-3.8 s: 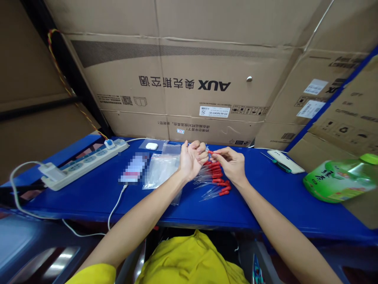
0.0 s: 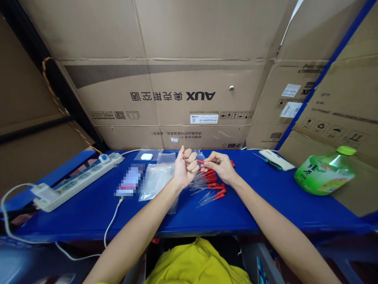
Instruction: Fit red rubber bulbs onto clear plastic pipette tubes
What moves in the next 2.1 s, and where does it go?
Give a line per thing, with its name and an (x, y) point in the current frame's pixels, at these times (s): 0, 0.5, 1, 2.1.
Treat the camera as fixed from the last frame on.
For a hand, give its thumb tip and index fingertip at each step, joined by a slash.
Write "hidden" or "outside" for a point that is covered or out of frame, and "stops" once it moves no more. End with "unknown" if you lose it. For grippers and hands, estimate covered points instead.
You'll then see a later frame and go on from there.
red rubber bulb: (201, 162) (212, 160) (210, 168) hidden
clear plastic pipette tube: (194, 160) (200, 161) (199, 170) hidden
left hand: (184, 147)/(184, 159) (192, 152)/(195, 154) (196, 166)/(200, 167) (194, 162)/(196, 163)
right hand: (204, 164)/(207, 164) (209, 160)/(212, 160) (211, 175)/(216, 172) (234, 165)/(231, 161)

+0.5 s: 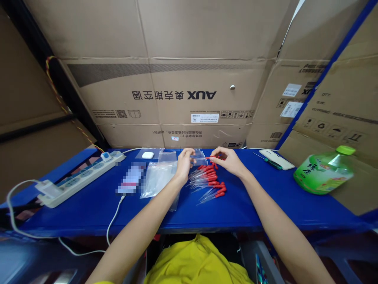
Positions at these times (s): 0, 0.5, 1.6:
red rubber bulb: (212, 159) (211, 167) hidden
clear plastic pipette tube: (200, 159) (200, 169) hidden
left hand: (192, 150)/(195, 153) (196, 165)/(200, 166) (194, 160)/(196, 162)
right hand: (209, 159)/(212, 158) (211, 173)/(216, 170) (234, 164)/(230, 160)

